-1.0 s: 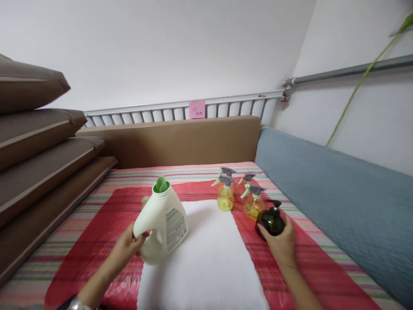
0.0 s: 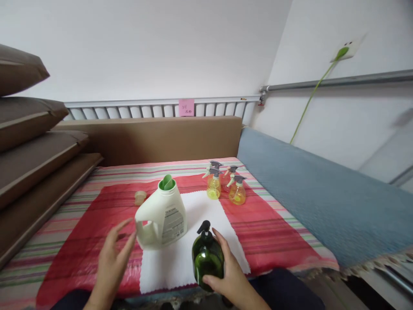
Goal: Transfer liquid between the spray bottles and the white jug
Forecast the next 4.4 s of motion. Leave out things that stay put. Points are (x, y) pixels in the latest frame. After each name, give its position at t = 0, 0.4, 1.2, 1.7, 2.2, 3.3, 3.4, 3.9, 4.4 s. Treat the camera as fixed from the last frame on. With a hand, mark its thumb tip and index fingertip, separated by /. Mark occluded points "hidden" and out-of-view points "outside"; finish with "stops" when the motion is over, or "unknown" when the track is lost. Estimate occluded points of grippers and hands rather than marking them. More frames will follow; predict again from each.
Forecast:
dark green bottle: (208, 260) (188, 286) (184, 302) (188, 278) (191, 272) (185, 269) (184, 270) (186, 261) (182, 266)
black pump head: (205, 228) (174, 258) (175, 260) (183, 239) (181, 232) (172, 235) (170, 238) (174, 231) (157, 223)
left hand: (138, 232)/(131, 219) (189, 274)/(192, 251) (191, 279)/(200, 266) (188, 254)/(186, 240) (188, 248)/(187, 230) (185, 245)/(178, 220) (184, 246)/(185, 229) (179, 242)/(181, 227) (177, 230)/(173, 221)
right hand: (210, 277)/(213, 231) outside/(184, 250) outside/(184, 251) (186, 305)/(196, 239) (188, 295)/(198, 236) (183, 293)/(192, 235) (183, 294)/(190, 235) (183, 288)/(194, 230) (181, 293)/(190, 233)

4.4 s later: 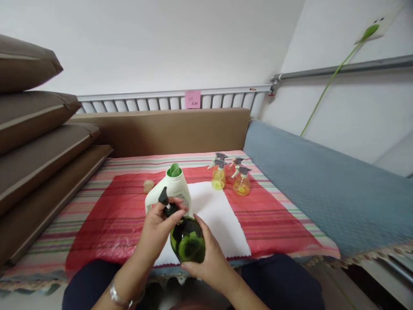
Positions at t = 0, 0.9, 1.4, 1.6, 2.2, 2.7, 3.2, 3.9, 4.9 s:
white detergent jug: (173, 189) (173, 189) (173, 189) (173, 189) (167, 197) (173, 197) (178, 197) stops
dark green bottle: (188, 241) (191, 241) (200, 236) (213, 217) (211, 174) (216, 168) (222, 161) (220, 159) (218, 157)
black pump head: (166, 201) (160, 206) (94, 189) (124, 201) (147, 201) (155, 205) (162, 201) stops
left hand: (184, 210)/(181, 203) (177, 212)/(174, 209) (118, 185)/(115, 188) (138, 198)/(136, 194) (155, 203)/(154, 196) (158, 205)/(160, 192) (162, 202)/(165, 187) stops
right hand: (187, 264)/(195, 216) (191, 263)/(198, 217) (200, 250)/(207, 212) (210, 228)/(219, 197) (208, 187)/(214, 158) (219, 183)/(215, 152) (229, 173)/(218, 148) (228, 169)/(212, 147) (229, 166)/(209, 148)

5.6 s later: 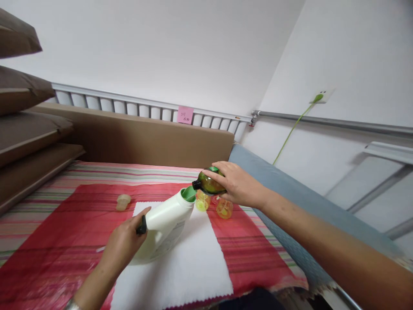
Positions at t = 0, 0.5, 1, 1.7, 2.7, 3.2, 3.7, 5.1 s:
white detergent jug: (165, 226) (165, 226) (164, 226) (165, 225) (163, 226) (163, 226) (159, 228) (151, 228)
dark green bottle: (211, 181) (211, 180) (210, 180) (209, 178) (203, 176) (197, 176) (191, 176) (200, 217)
black pump head: (142, 226) (142, 226) (141, 226) (142, 226) (141, 227) (139, 227) (135, 230) (114, 229)
left hand: (144, 227)/(149, 208) (143, 228)/(149, 208) (143, 227)/(149, 208) (143, 227)/(149, 208) (142, 228)/(147, 209) (141, 229)/(147, 210) (137, 230)/(143, 211) (132, 235)/(135, 219)
right hand: (222, 190)/(204, 172) (221, 189)/(203, 173) (222, 186)/(201, 172) (223, 185)/(200, 172) (219, 179)/(192, 175) (218, 185)/(186, 177) (205, 176)/(180, 176) (195, 230)/(209, 196)

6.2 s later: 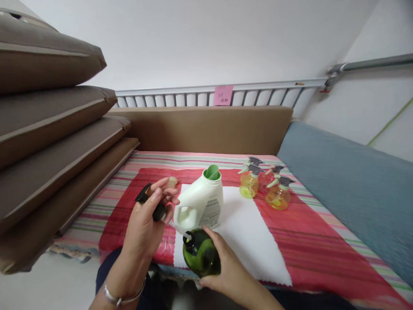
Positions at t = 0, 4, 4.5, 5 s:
dark green bottle: (201, 252) (136, 193) stops
black pump head: (150, 200) (130, 178) stops
yellow spray bottle: hidden (246, 184) (255, 195) (243, 228)
grey trigger spray head: hidden (250, 168) (261, 177) (252, 197)
right hand: (205, 284)/(203, 227) (242, 185)/(258, 180) (247, 189)/(262, 184) unknown

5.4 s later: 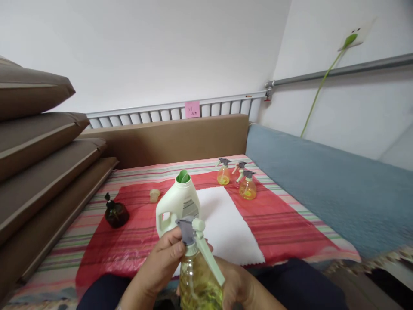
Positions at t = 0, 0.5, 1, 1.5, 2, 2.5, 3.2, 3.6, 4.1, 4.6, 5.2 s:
yellow spray bottle: (200, 284) (197, 268) (195, 261) (194, 258) (189, 258) (190, 255) (191, 255) (192, 256) (211, 250) (231, 210) (219, 170)
grey trigger spray head: (191, 231) (188, 219) (179, 222) (176, 220) (167, 221) (128, 213) (111, 229) (88, 250) (75, 223) (155, 215) (158, 217)
left hand: (185, 242)/(199, 234) (189, 238)/(193, 226) (191, 239)/(190, 226) (184, 233)/(186, 222) (181, 227)/(183, 220) (149, 211)/(147, 208) (146, 222)/(143, 219) (144, 232)/(138, 231) (118, 213)/(117, 208) (168, 213)/(165, 203) (169, 214)/(167, 203)
right hand: outside/(184, 274) (200, 301)/(189, 237) (194, 289)/(191, 229) (191, 285)/(191, 231) (188, 285)/(188, 231) (190, 282)/(190, 231) (192, 281)/(191, 230) (193, 281)/(192, 230) (209, 267)/(209, 228) (228, 223)/(229, 194) (222, 179)/(215, 157)

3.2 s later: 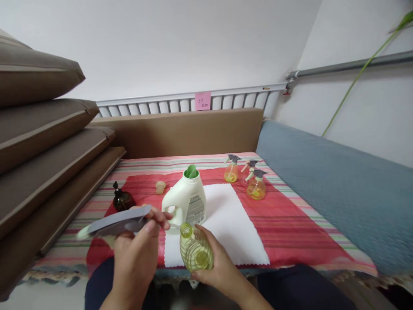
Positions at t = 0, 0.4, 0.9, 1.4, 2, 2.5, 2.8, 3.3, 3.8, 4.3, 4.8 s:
yellow spray bottle: (196, 250) (197, 251) (215, 247) (239, 209) (230, 166) (229, 162) (227, 160) (225, 160) stops
grey trigger spray head: (118, 223) (94, 245) (83, 212) (160, 207) (163, 208) stops
left hand: (154, 217)/(150, 214) (151, 229)/(146, 227) (125, 205)/(124, 199) (173, 206)/(171, 196) (174, 207)/(172, 196) stops
right hand: (195, 275)/(196, 225) (196, 275)/(197, 225) (213, 263)/(214, 224) (236, 222)/(239, 192) (232, 177)/(227, 152) (235, 170)/(223, 150) (237, 168)/(221, 149) (236, 167)/(219, 150) (237, 163)/(216, 148) stops

